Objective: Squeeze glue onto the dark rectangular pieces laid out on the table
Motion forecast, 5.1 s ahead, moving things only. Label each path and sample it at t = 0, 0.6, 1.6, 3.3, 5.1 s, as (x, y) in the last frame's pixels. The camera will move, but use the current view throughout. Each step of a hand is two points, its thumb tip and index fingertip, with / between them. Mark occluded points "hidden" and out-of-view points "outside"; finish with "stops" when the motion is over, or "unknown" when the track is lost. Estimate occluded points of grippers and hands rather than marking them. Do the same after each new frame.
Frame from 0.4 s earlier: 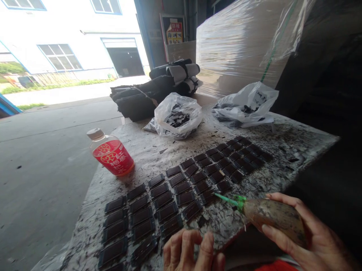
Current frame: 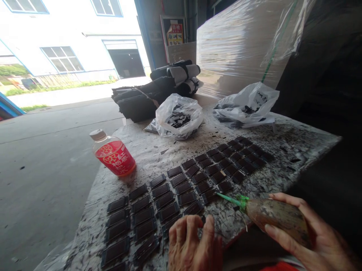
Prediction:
brownish glue squeeze bottle with green nozzle: (273, 217) (274, 215) (276, 209) (285, 207) hidden
right hand: (270, 223)/(272, 201) (272, 221)/(275, 200) (276, 214)/(278, 196) (282, 209)/(285, 192) unknown

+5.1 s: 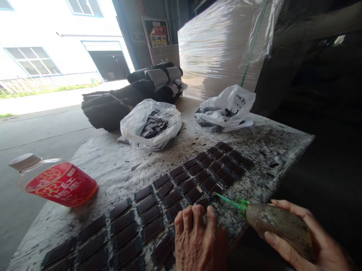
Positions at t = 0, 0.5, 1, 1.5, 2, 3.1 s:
brownish glue squeeze bottle with green nozzle: hidden hidden (274, 221) (273, 215) (278, 213) (278, 209)
left hand: (220, 224)/(212, 207) (224, 220)/(216, 202) (223, 218)/(217, 202) (222, 218)/(216, 202) (217, 217)/(216, 202) (219, 216)/(215, 201)

